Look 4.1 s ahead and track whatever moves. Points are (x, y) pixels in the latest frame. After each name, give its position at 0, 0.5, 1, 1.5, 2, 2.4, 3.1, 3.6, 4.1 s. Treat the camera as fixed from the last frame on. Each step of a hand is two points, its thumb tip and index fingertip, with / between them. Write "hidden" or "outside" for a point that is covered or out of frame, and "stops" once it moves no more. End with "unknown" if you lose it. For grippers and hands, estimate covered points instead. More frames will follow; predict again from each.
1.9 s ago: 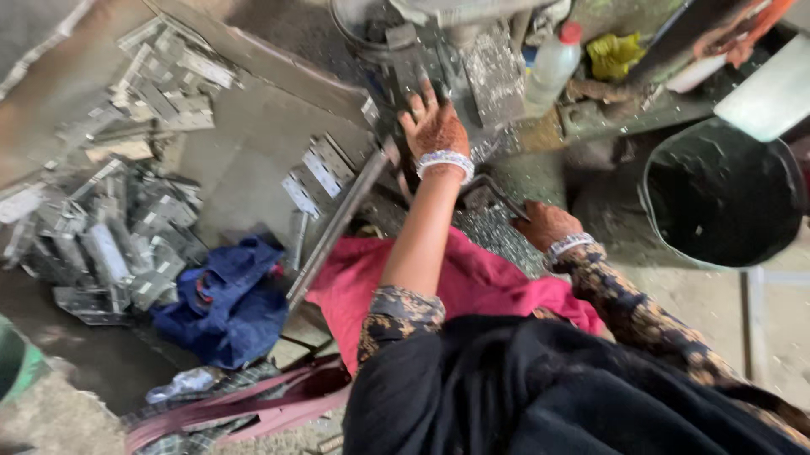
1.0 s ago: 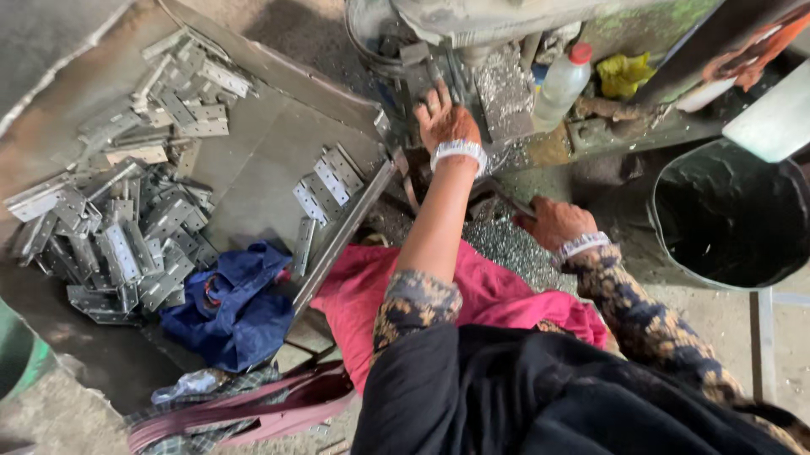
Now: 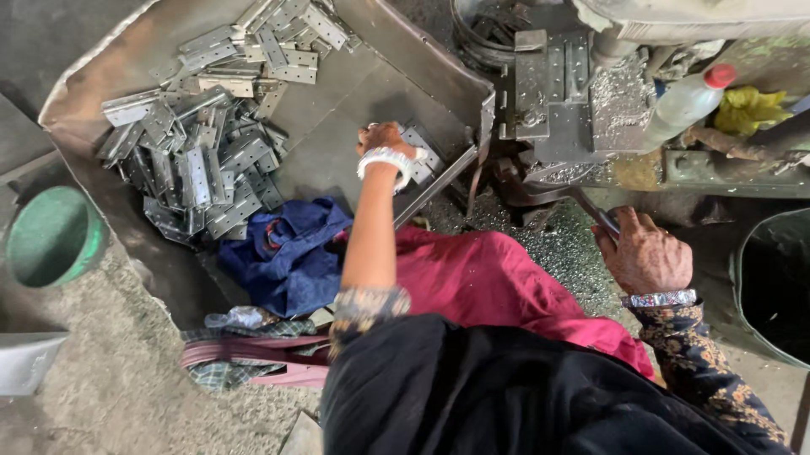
bent metal lever handle: (591, 209) (600, 222) (599, 219) (587, 237) (585, 232) (592, 234) (588, 235) (596, 212) (595, 213)
steel hinge: (415, 149) (499, 164) (572, 107) (567, 93) (567, 88) (566, 87) (565, 72) (586, 87) (573, 111)
left hand: (423, 156)/(396, 136) (481, 189)/(492, 168) (582, 153)/(576, 125) (590, 144)/(563, 121) (574, 136)/(562, 116) (566, 127)/(559, 111) (569, 114)/(562, 97) (603, 144)/(609, 130) (583, 161)/(558, 154)
right hand: (595, 232)/(617, 216) (597, 248)/(622, 221) (595, 244)/(620, 231) (590, 254)/(609, 257) (586, 255)/(609, 261) (591, 254)/(613, 254) (588, 255)/(610, 262) (616, 239)/(622, 218) (615, 226)/(626, 219)

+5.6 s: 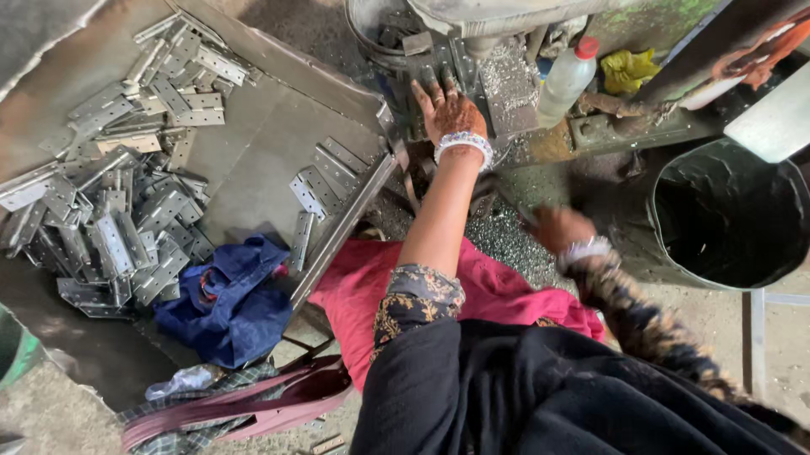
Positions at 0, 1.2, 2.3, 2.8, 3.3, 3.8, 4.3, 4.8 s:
bent metal lever handle: (514, 205) (505, 181) (512, 204) (517, 196) (511, 212) (515, 194) (497, 183) (509, 205)
steel hinge: (311, 192) (305, 203) (455, 90) (452, 77) (454, 64) (463, 110) (459, 109) (453, 95)
left hand: (465, 113)/(458, 100) (305, 211)/(306, 204) (480, 130)/(465, 116) (465, 117)/(457, 106) (465, 105)/(458, 87) (473, 163)/(480, 147) (476, 155)/(460, 144) (481, 128)/(463, 110)
right hand: (520, 223)/(537, 216) (511, 190)/(540, 187) (521, 224)/(542, 223) (521, 226)/(543, 222) (520, 227)/(539, 225) (522, 181)/(544, 169) (510, 190)/(531, 182) (522, 226)/(544, 226)

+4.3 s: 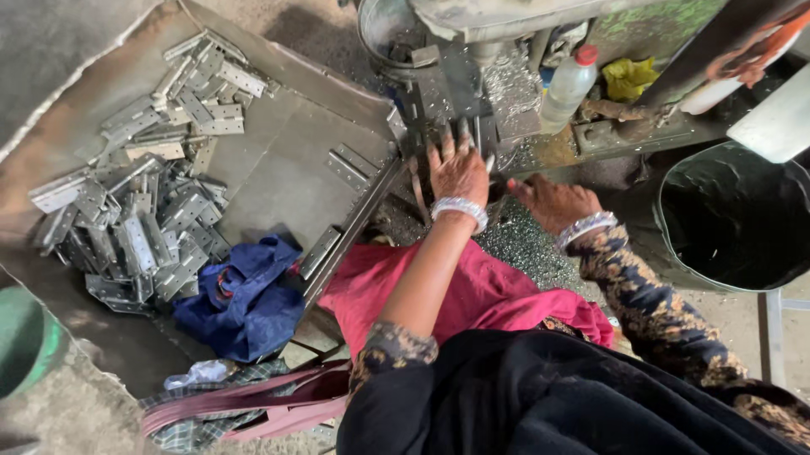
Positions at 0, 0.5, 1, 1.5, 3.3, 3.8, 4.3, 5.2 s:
bent metal lever handle: (504, 183) (516, 207) (521, 197) (519, 212) (524, 168) (523, 180) (519, 213) (518, 215)
steel hinge: (466, 114) (459, 101) (459, 81) (458, 72) hidden hidden hidden hidden
folded steel hinge: (319, 252) (319, 252) (319, 252) (319, 252) (438, 211) (475, 144) (463, 102) (460, 98)
left hand: (483, 157)/(467, 147) (487, 131)/(469, 114) (473, 120)/(465, 110) (472, 114)/(464, 103) (446, 222)/(433, 188) (501, 166)/(493, 143) (479, 141)/(474, 141) (481, 143)/(478, 132)
right hand: (516, 189)/(537, 182) (529, 226)/(551, 227) (525, 223)/(551, 223) (528, 224)/(547, 223) (460, 228)/(455, 225) (541, 186)/(547, 173) (534, 227)/(548, 228) (519, 230)/(539, 232)

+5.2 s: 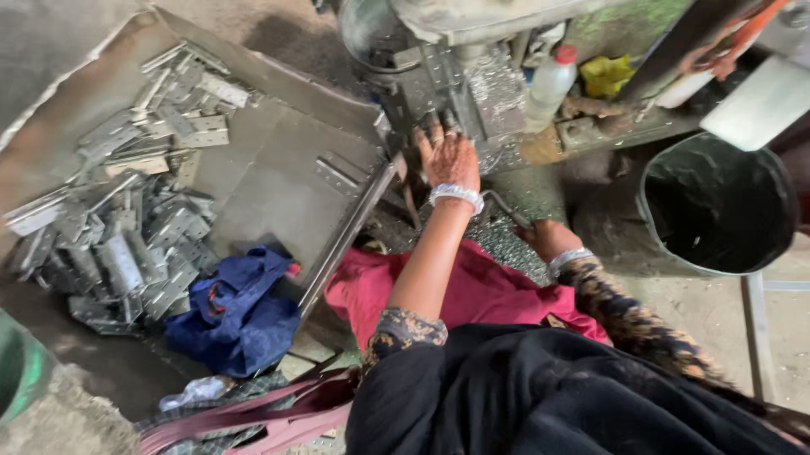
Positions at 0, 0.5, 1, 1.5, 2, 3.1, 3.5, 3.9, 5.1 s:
bent metal lever handle: (509, 212) (509, 203) (511, 203) (504, 188) (507, 190) (509, 195) (511, 198) (511, 198) (497, 176)
folded steel hinge: (448, 99) (445, 85) (444, 77) (468, 139) (461, 116) (450, 88) (447, 82) (446, 76) hidden
steel hinge: (340, 173) (340, 173) (340, 173) (340, 173) (340, 173) (340, 173) (340, 173) (340, 173) (333, 193)
left hand: (470, 142)/(466, 132) (457, 133)/(450, 124) (455, 110)/(448, 101) (468, 173)/(466, 153) (469, 152)/(463, 144) (473, 128)/(459, 125) (461, 125)/(455, 125) (455, 123)/(449, 114) (332, 203)/(314, 189)
right hand: (511, 227)/(530, 228) (518, 223)/(543, 227) (518, 220)/(541, 223) (526, 203)/(531, 180) (523, 209)/(536, 193) (517, 222)/(539, 223) (515, 222)/(536, 221) (515, 224)/(534, 222) (511, 185)/(530, 172)

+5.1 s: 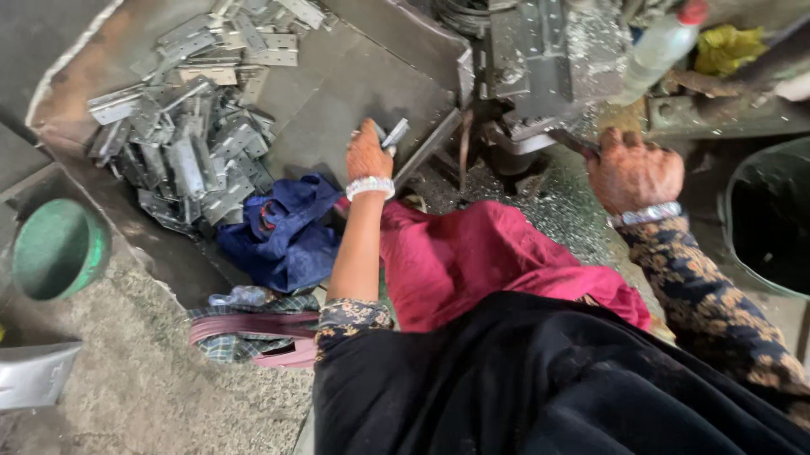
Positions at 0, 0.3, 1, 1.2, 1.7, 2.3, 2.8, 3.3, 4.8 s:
bent metal lever handle: (573, 143) (571, 144) (568, 182) (573, 177) (573, 185) (578, 174) (597, 159) (578, 161) (576, 183)
steel hinge: (392, 134) (526, 68) (541, 47) (539, 29) (541, 25) (544, 33) (544, 39) (546, 54) (542, 25)
left hand: (389, 144)/(374, 127) (528, 93)/(517, 88) (547, 99)/(539, 91) (546, 85)/(539, 79) (545, 71)/(538, 54) (550, 78)/(536, 68) (572, 73)/(565, 68) (547, 100)/(541, 101) (541, 70)/(536, 68)
right hand: (586, 155)/(611, 145) (588, 168)/(610, 148) (570, 198)/(592, 203) (574, 198)/(597, 200) (575, 199)/(593, 204) (580, 192)/(605, 184) (591, 171)/(610, 159) (580, 178)/(607, 173) (572, 205)/(594, 203)

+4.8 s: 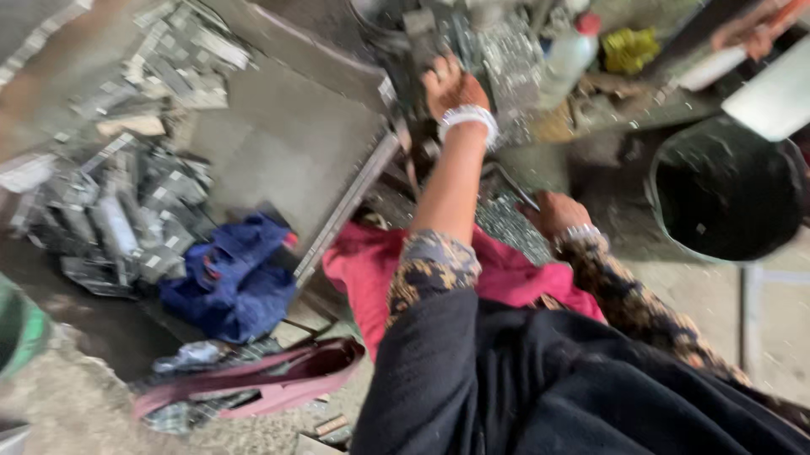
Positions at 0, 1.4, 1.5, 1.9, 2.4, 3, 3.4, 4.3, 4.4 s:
bent metal lever handle: (516, 188) (505, 137) (505, 137) (502, 150) (514, 180) (512, 179) (507, 168) (510, 187) (513, 176)
steel hinge: hidden hidden hidden (324, 156) (411, 102) (457, 69) (459, 66) (457, 68) (453, 52)
steel hinge: hidden (215, 144) (244, 120) (289, 120) stops
steel hinge: hidden (173, 153) (207, 133) (254, 120) stops
steel hinge: hidden hidden hidden (287, 171) (301, 193) stops
left hand: (465, 86)/(461, 85) (223, 173)/(202, 165) (260, 156)/(246, 147) (327, 172)/(321, 168) (391, 119)/(394, 100) (467, 119)/(459, 109) (478, 120)/(469, 117) (468, 108)/(460, 90) (466, 99)/(459, 85)
right hand: (515, 209)/(535, 205) (541, 141)/(546, 144) (540, 143)/(548, 146) (527, 168)/(539, 169) (517, 199)/(532, 179) (517, 208)/(536, 179) (510, 190)/(534, 171) (513, 206)/(532, 205) (517, 201)/(544, 200)

